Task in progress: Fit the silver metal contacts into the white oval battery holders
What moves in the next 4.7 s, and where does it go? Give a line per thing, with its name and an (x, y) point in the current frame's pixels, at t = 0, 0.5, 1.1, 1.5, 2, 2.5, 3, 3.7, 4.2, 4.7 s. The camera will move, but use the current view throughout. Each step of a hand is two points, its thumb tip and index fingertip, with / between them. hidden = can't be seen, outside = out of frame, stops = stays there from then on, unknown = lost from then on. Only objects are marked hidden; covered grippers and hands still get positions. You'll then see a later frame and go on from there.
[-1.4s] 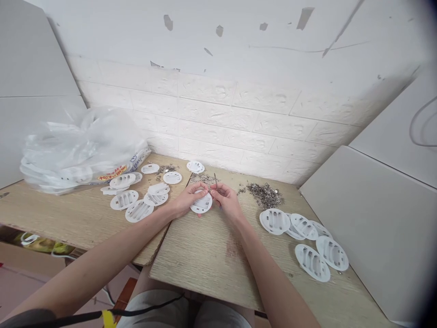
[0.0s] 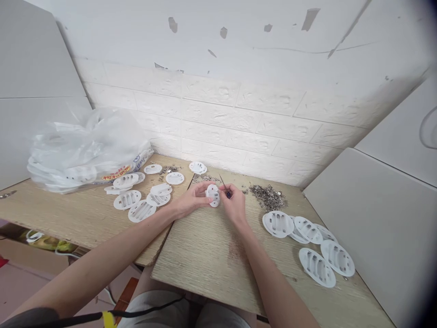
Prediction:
white oval battery holder: (213, 195) (214, 198) (214, 196) (210, 191) (205, 187) (206, 188) (206, 188) (209, 194) stops
small thin screwdriver: (224, 186) (222, 188) (222, 189) (224, 191) (227, 195) (224, 196) (224, 196) (220, 198) stops
left hand: (214, 201)/(216, 184) (216, 207)/(218, 187) (215, 198)/(219, 186) (209, 184)/(215, 188) (205, 179)/(211, 183) (206, 179)/(212, 183) (206, 179)/(212, 183) (212, 190)/(215, 197) (210, 185)/(213, 192) (210, 185)/(214, 191)
right hand: (221, 191)/(219, 189) (220, 192)/(217, 191) (220, 192)/(217, 190) (220, 191)/(216, 190) (227, 194)/(220, 197) (225, 196)/(222, 204) stops

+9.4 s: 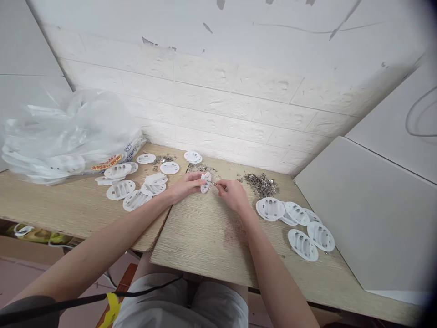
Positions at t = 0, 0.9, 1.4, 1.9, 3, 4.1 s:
white oval battery holder: (206, 182) (206, 183) (207, 179) (205, 186) (201, 211) (198, 217)
small thin screwdriver: (214, 184) (214, 184) (219, 182) (215, 180) (222, 173) (214, 179)
left hand: (208, 181)/(213, 175) (209, 185)/(211, 176) (207, 179)/(212, 173) (206, 181)/(206, 176) (202, 207)/(203, 208) (198, 211)/(200, 209)
right hand: (218, 185)/(216, 191) (217, 186)/(213, 192) (213, 179)/(211, 182) (209, 181)/(209, 180) (219, 173)/(216, 176) (212, 178)/(210, 182)

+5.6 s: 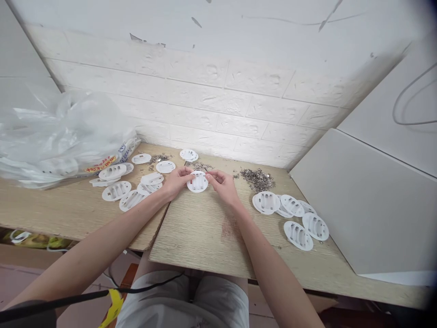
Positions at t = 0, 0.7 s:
white oval battery holder: (197, 182) (264, 173)
small thin screwdriver: (210, 174) (283, 170)
left hand: (199, 176)/(194, 174) (174, 183)/(177, 176)
right hand: (207, 175)/(205, 174) (273, 173)/(273, 171)

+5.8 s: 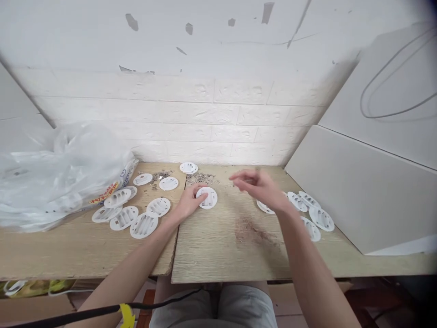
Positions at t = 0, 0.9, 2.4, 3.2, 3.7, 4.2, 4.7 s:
small thin screwdriver: hidden (227, 191) (219, 200) (217, 202) (217, 202) (218, 199) (221, 198)
left hand: (210, 194)/(209, 189) (209, 198)/(212, 196) (207, 202)/(215, 201) (205, 202)/(213, 202) (203, 203)/(214, 202) (206, 201)/(215, 199) (210, 202)/(216, 200)
right hand: (235, 179)/(231, 179) (220, 190)/(218, 188) (214, 204)/(211, 205) (214, 207)/(211, 208) (214, 208)/(213, 210) (214, 203)/(211, 204) (216, 201)/(214, 203)

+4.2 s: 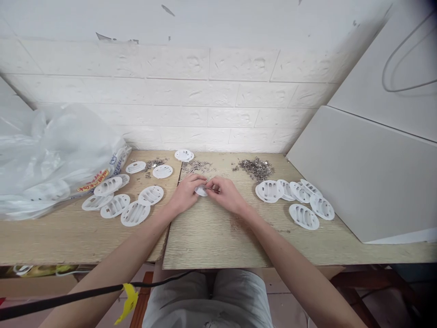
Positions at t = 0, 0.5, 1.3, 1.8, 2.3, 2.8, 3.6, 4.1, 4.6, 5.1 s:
small thin screwdriver: (213, 187) (216, 186) (229, 170) (221, 175) (213, 180) (212, 180) (214, 178) (213, 179) (210, 181) (207, 184)
left hand: (201, 189)/(210, 187) (204, 189)/(211, 187) (205, 187)/(212, 182) (210, 189)/(212, 186) (213, 187)/(213, 188) (212, 185)/(211, 189) (211, 184)/(211, 188) (211, 185)/(210, 188) (210, 185)/(211, 187) (209, 190)/(209, 190)
right hand: (208, 191)/(206, 192) (211, 189)/(209, 191) (219, 174)/(221, 176) (214, 182)/(212, 182) (212, 183)/(212, 185) (212, 184)/(210, 186) (211, 184)/(211, 185) (209, 185)/(211, 187) (208, 185)/(209, 183) (209, 189)/(206, 185)

